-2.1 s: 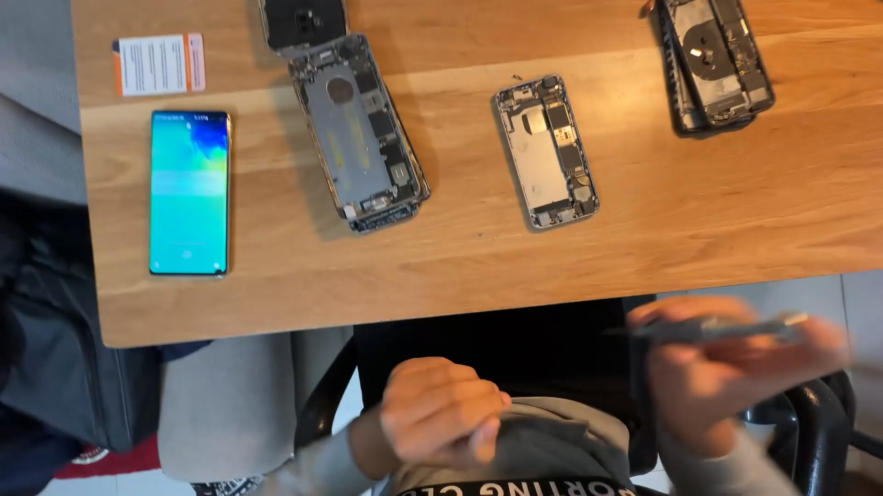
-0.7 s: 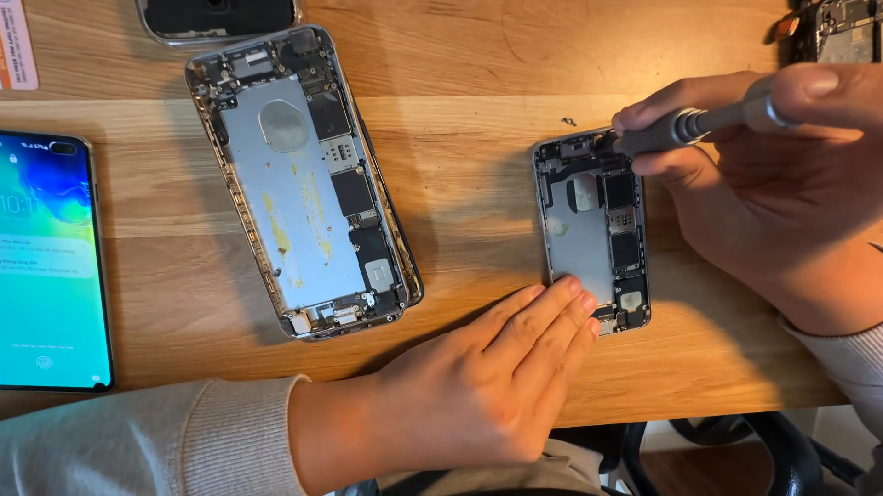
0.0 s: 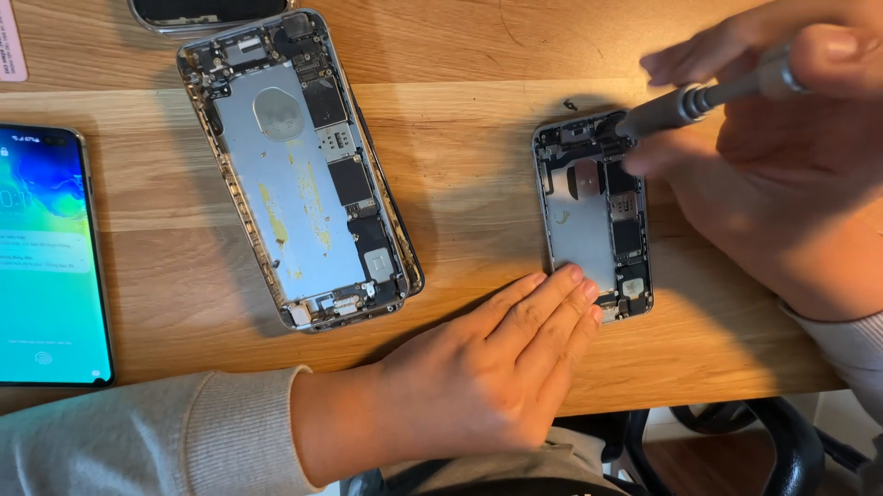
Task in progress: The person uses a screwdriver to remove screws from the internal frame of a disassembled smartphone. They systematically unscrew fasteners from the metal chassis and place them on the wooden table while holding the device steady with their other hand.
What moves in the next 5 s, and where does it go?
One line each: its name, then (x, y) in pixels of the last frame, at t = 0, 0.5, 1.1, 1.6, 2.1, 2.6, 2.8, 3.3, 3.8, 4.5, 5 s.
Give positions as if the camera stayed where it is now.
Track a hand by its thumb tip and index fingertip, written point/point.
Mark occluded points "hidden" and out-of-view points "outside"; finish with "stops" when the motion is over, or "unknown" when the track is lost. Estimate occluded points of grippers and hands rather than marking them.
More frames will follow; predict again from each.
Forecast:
silver precision screwdriver: (701, 101) (681, 93) (710, 113) (707, 126) (703, 137) (681, 149) (696, 141) (710, 143) (686, 152) (697, 140) (710, 119)
small opened phone chassis: (593, 218) (606, 261) (576, 242) (567, 239) (575, 249) (591, 289) (592, 286) (592, 275) (582, 314) (592, 295) (590, 295)
left hand: (573, 366)/(596, 312) (576, 391)/(593, 335) (565, 378)/(579, 326) (565, 374)/(576, 327) (571, 373)/(580, 332) (576, 372)/(580, 351) (567, 370)/(578, 344) (574, 370)/(580, 343) (581, 377)/(548, 339) (575, 366)/(554, 330) (582, 364)/(543, 335)
right hand: (625, 149)/(808, 55) (625, 144)/(764, 43) (645, 151)/(803, 82) (643, 145)/(782, 103) (676, 140)/(808, 101) (635, 170)/(734, 133) (678, 133)/(783, 103) (681, 157)/(838, 117) (662, 148)/(780, 114) (703, 132)/(804, 105) (654, 136)/(843, 85)

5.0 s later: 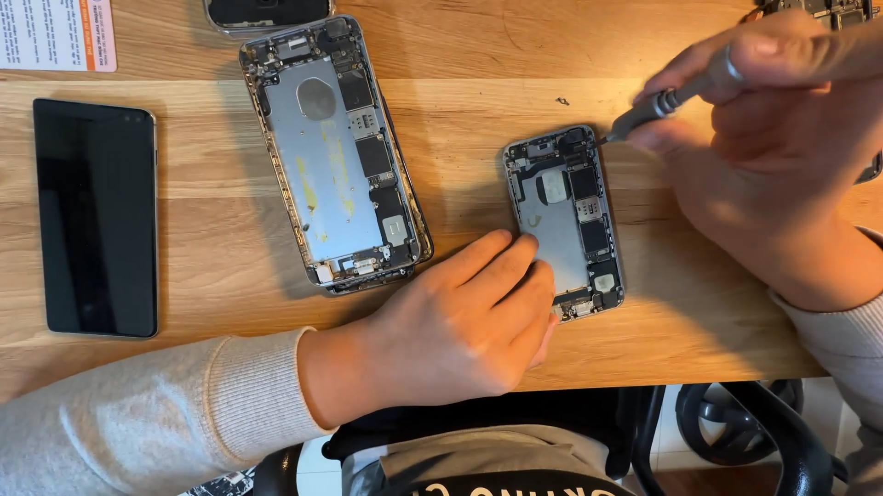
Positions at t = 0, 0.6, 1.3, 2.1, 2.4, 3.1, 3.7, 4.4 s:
silver precision screwdriver: (671, 101) (666, 116) (660, 120) (706, 185) (682, 231) (668, 126) (661, 145) (669, 123)
left hand: (566, 310)/(534, 290) (565, 308)/(535, 293) (565, 305)/(523, 305) (575, 291)/(550, 249) (568, 275)/(557, 268) (562, 211)/(536, 218) (558, 299)/(525, 274) (550, 285)/(509, 288)
right hand: (630, 122)/(763, 62) (623, 130)/(751, 82) (664, 119)/(734, 77) (677, 224)/(775, 109) (665, 271)/(772, 168) (624, 156)/(722, 95) (639, 150)/(720, 121) (643, 135)/(733, 87)

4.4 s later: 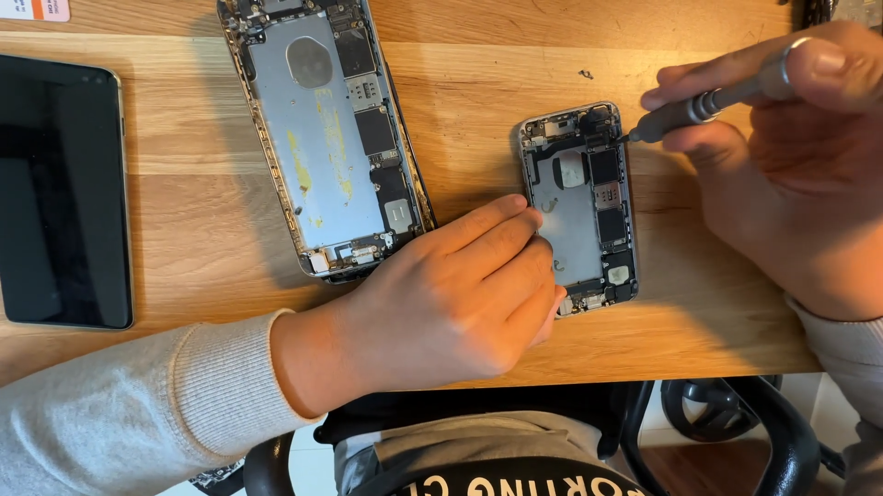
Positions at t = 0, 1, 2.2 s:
silver precision screwdriver: (711, 105) (610, 93) (590, 100)
left hand: (569, 284)/(521, 284) (535, 262)/(510, 290) (545, 260)/(518, 285)
right hand: (674, 119)/(800, 64) (551, 117)/(661, 16) (649, 79)/(574, 121)

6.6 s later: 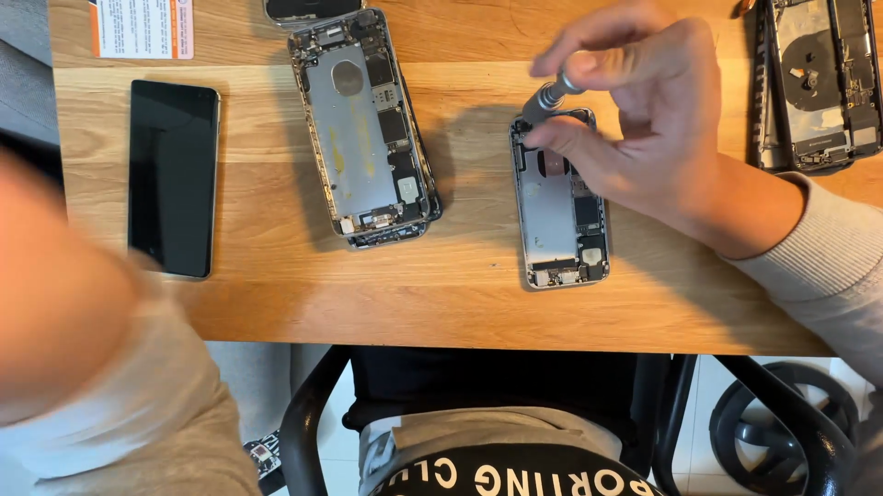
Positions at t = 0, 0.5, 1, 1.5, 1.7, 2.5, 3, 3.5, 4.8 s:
silver precision screwdriver: (550, 95) (543, 106) (553, 94) (565, 89) (591, 73) (651, 58) (620, 64) (604, 92) (616, 67)
small opened phone chassis: (560, 200) (549, 198) (544, 194) (543, 195) (531, 189) (547, 187) stops
right hand: (528, 133)/(581, 68) (549, 110)/(564, 76) (547, 94)/(605, 108) (550, 96)/(622, 67) (577, 83)/(646, 29) (619, 65)/(630, 62) (614, 82)/(674, 29) (586, 112)/(646, 71) (622, 75)/(656, 32)

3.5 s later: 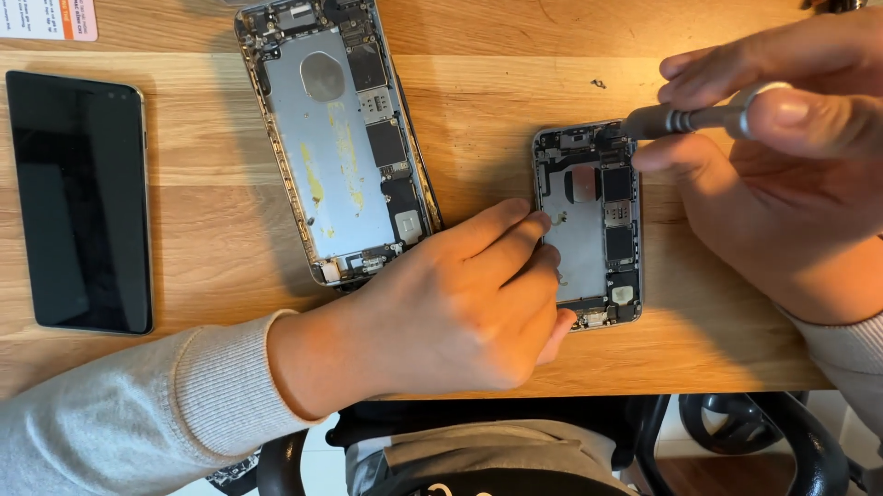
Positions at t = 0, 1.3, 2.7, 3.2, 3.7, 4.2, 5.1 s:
silver precision screwdriver: (687, 120) (705, 85) (695, 89) (684, 115) (712, 89) (703, 88) (705, 84)
left hand: (578, 307)/(538, 281) (588, 295)/(531, 295) (586, 293)/(530, 298) (583, 295)/(524, 299) (581, 292)/(526, 297) (582, 289)/(531, 291) (587, 290)/(541, 273)
right hand: (647, 136)/(775, 106) (701, 92)/(790, 47) (663, 106)/(792, 55) (623, 145)/(775, 93) (669, 104)/(805, 59) (651, 103)/(778, 52) (702, 81)/(771, 38)

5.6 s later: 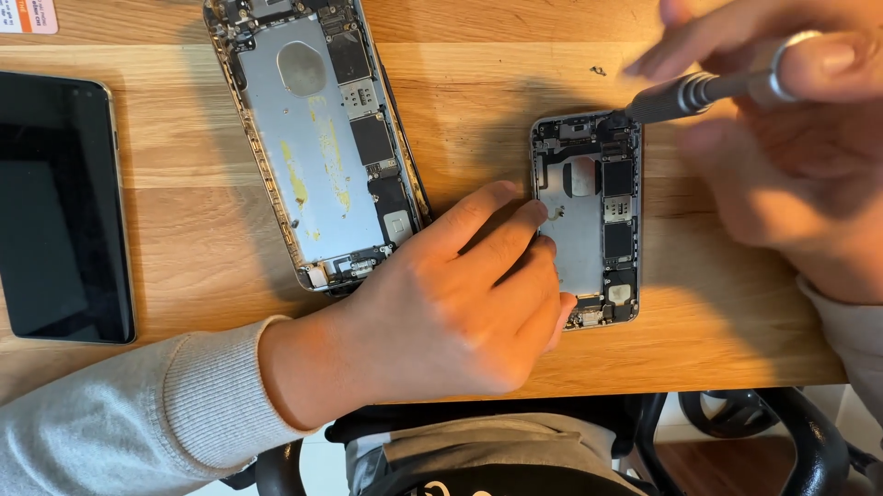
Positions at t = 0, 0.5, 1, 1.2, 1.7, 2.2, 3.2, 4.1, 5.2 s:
silver precision screwdriver: (701, 91) (720, 61) (725, 67) (712, 79) (720, 71) (708, 130) (738, 84) (681, 49) (683, 48)
left hand: (580, 291)/(532, 279) (581, 288)/(535, 273) (579, 285)/(532, 274) (579, 284)/(534, 274) (568, 286)/(530, 282) (563, 309)/(554, 297) (562, 322)/(561, 295) (550, 309)/(553, 291) (552, 308)/(549, 295)
right hand: (695, 122)/(796, 68) (664, 72)/(697, 64) (663, 73)/(675, 93) (683, 75)/(661, 83) (669, 76)/(668, 75) (645, 159)/(703, 147) (641, 118)/(703, 70) (714, 1)/(685, 24) (713, 8)/(681, 23)

